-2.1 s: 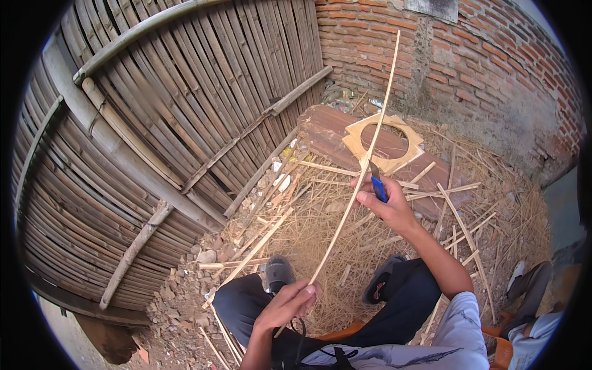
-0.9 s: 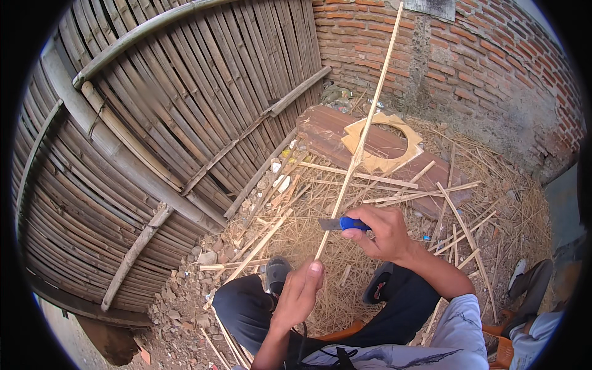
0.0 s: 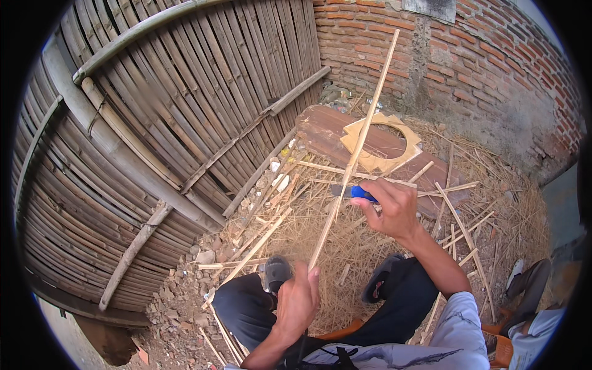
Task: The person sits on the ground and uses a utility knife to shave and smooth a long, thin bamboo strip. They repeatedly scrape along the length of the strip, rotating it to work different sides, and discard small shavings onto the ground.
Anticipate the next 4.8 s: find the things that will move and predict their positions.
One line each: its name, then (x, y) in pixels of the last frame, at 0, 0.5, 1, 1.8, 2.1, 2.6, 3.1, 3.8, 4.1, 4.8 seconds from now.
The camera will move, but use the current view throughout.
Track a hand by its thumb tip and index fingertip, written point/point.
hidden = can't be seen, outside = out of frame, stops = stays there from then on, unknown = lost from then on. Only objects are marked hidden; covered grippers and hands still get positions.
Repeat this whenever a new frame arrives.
long bamboo strip: (349, 174) (335, 176) (366, 171) (388, 169) (390, 165) (374, 169) (326, 182) (297, 204) (305, 236) (337, 259)
blue utility knife: (359, 192) (363, 196) (371, 191) (387, 184) (384, 185) (378, 186) (402, 159) (384, 179) (376, 209) (371, 219)
left hand: (315, 269)/(307, 275) (306, 265)/(307, 275) (309, 262)/(308, 276) (319, 262)/(320, 281) (316, 254)/(312, 269) (317, 257)/(317, 270) (300, 246)/(304, 259) (295, 248)/(297, 255) (306, 266)/(299, 260) (316, 281)/(300, 267)
right hand: (353, 200)/(363, 188) (353, 204)/(364, 192) (362, 198)/(372, 186) (374, 190)/(386, 178) (374, 190)/(386, 179) (368, 192)/(381, 180) (396, 159)/(402, 159) (379, 187)/(382, 176) (378, 217)/(374, 207) (374, 227)/(368, 218)

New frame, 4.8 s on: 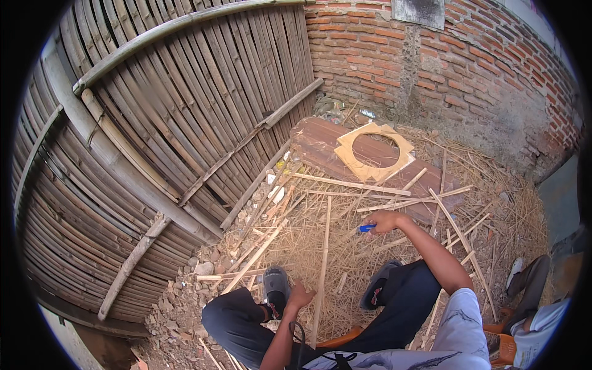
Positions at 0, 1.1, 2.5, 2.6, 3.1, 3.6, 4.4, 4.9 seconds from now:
long bamboo strip: (324, 264) (324, 264) (324, 264) (324, 264) (324, 264) (324, 264) (338, 261) (338, 261)
blue utility knife: (366, 228) (366, 229) (354, 212) (356, 211) (354, 209) (354, 208) (350, 207) (378, 185)
left hand: (314, 290)/(299, 277) (323, 368)/(348, 369) (335, 318)/(320, 309) (337, 317)/(322, 309) (336, 316)/(325, 310) (336, 316)/(329, 312) (334, 311)/(321, 300) (324, 292)/(329, 293)
right hand: (370, 235)/(364, 226) (367, 235)/(365, 228) (361, 221)/(342, 191) (363, 220)/(345, 189) (364, 221)/(347, 184) (363, 219)/(347, 187) (359, 222)/(350, 203) (371, 190)/(366, 180)

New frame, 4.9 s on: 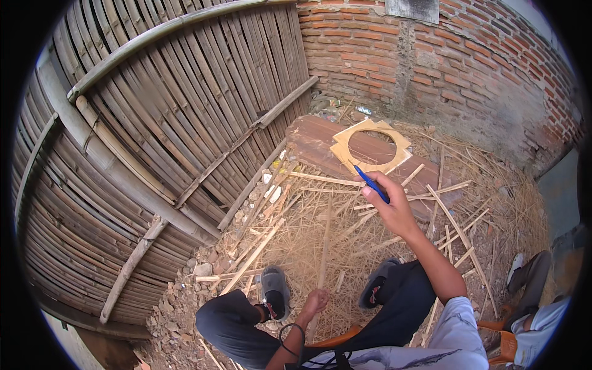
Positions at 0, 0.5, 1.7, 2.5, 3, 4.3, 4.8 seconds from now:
long bamboo strip: (324, 264) (327, 243) (374, 183) (347, 168) (356, 227) (339, 211) (309, 209)
blue utility knife: (372, 184) (362, 190) (393, 171) (401, 162) (399, 177) (374, 183) (358, 198)
left hand: (323, 291)/(327, 292) (313, 284)/(319, 295) (309, 270)/(304, 252) (291, 196)/(291, 194) (276, 284)/(283, 289) (321, 280)/(292, 245) (307, 259)/(306, 251)
right hand: (365, 189)/(359, 179) (355, 199)/(352, 189) (371, 175)/(364, 170) (392, 154)/(380, 149) (380, 177)/(366, 164) (347, 190)/(339, 180) (358, 199)/(342, 196)

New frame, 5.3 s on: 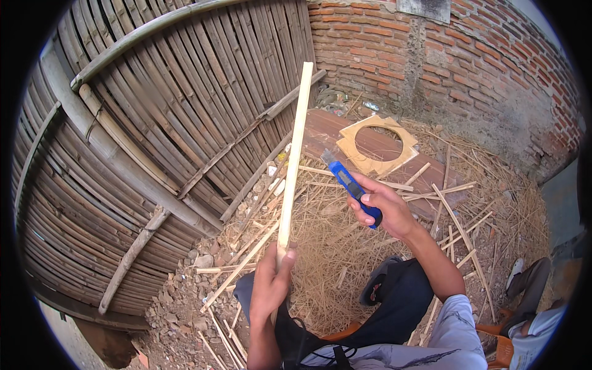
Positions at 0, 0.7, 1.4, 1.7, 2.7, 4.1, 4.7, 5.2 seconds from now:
long bamboo strip: (288, 205) (293, 208) (306, 208) (313, 204) (324, 230) (319, 225) (317, 228) (316, 220)
blue utility knife: (353, 188) (356, 183) (335, 221) (325, 236) (377, 165) (342, 213) (337, 221) (327, 235)
left hand: (291, 252)/(292, 247) (294, 257)/(295, 253) (303, 262)/(302, 256) (307, 261)/(304, 255) (310, 279)/(303, 289) (306, 272)/(305, 289) (301, 278)/(300, 289) (308, 268)/(302, 269)
right hand: (362, 198)/(343, 173) (363, 193)/(346, 174) (342, 229)/(335, 213) (328, 249)/(325, 222) (371, 169)/(379, 158) (338, 216)/(342, 204) (334, 228)/(338, 213) (325, 244)/(328, 229)

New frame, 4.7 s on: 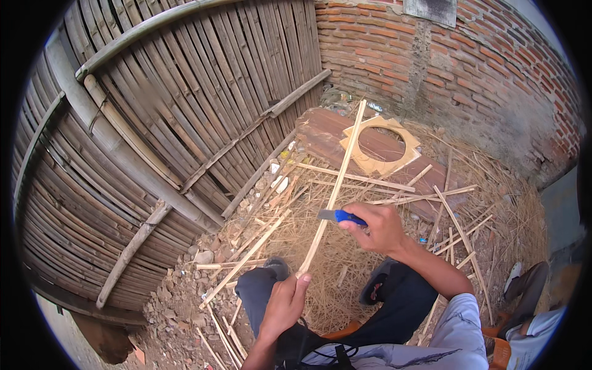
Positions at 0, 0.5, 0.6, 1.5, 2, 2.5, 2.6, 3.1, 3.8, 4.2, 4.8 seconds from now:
long bamboo strip: (323, 225) (323, 216) (323, 217) (309, 224) (324, 221) (320, 240) (321, 249) (302, 248) (322, 218) (329, 235) (322, 227)
blue utility knife: (344, 217) (334, 231) (335, 231) (336, 227) (340, 221) (368, 175) (378, 165) (388, 171) (327, 238) (369, 181) (330, 239)
left hand: (306, 274)/(305, 286) (314, 264)/(307, 265) (312, 265)/(305, 267) (304, 273)/(296, 279) (315, 267)/(309, 273) (303, 289)/(299, 296) (302, 294)/(298, 302) (286, 296)/(283, 304) (305, 264)/(309, 282) (308, 281)/(307, 297) (311, 274)/(306, 280)
right hand: (341, 224)/(345, 210) (332, 240)/(335, 225) (333, 237)/(337, 222) (335, 233)/(339, 219) (332, 233)/(336, 218) (357, 185)/(362, 176) (368, 169)/(373, 162) (383, 166)/(387, 166) (324, 249)/(330, 233) (360, 187)/(362, 178) (328, 245)/(334, 231)

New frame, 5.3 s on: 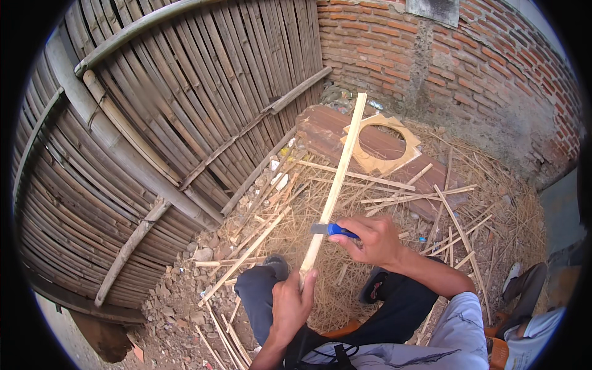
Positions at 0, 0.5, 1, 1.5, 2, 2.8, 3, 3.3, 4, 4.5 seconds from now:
long bamboo strip: (325, 221) (323, 226) (322, 250) (322, 226) (329, 229) (322, 220) (324, 224) (321, 234) (303, 234) (307, 223)
blue utility knife: (337, 230) (339, 226) (385, 160) (343, 219) (361, 189) (334, 234) (338, 228) (347, 208) (378, 172) (369, 193)
left hand: (313, 272)/(307, 275) (313, 277)/(304, 282) (303, 295)/(297, 299) (303, 271)/(302, 293) (313, 276)/(311, 290) (313, 266)/(307, 275) (314, 271)/(310, 280) (310, 279)/(308, 287) (294, 287)/(289, 293) (300, 283)/(298, 288)
right hand: (334, 239)/(341, 226) (336, 231)/(342, 219) (383, 155)/(386, 153) (337, 223)/(342, 212) (352, 197)/(356, 189) (330, 242)/(336, 231) (336, 229)/(342, 218) (348, 203)/(352, 196) (373, 177)/(377, 159) (363, 200)/(367, 177)

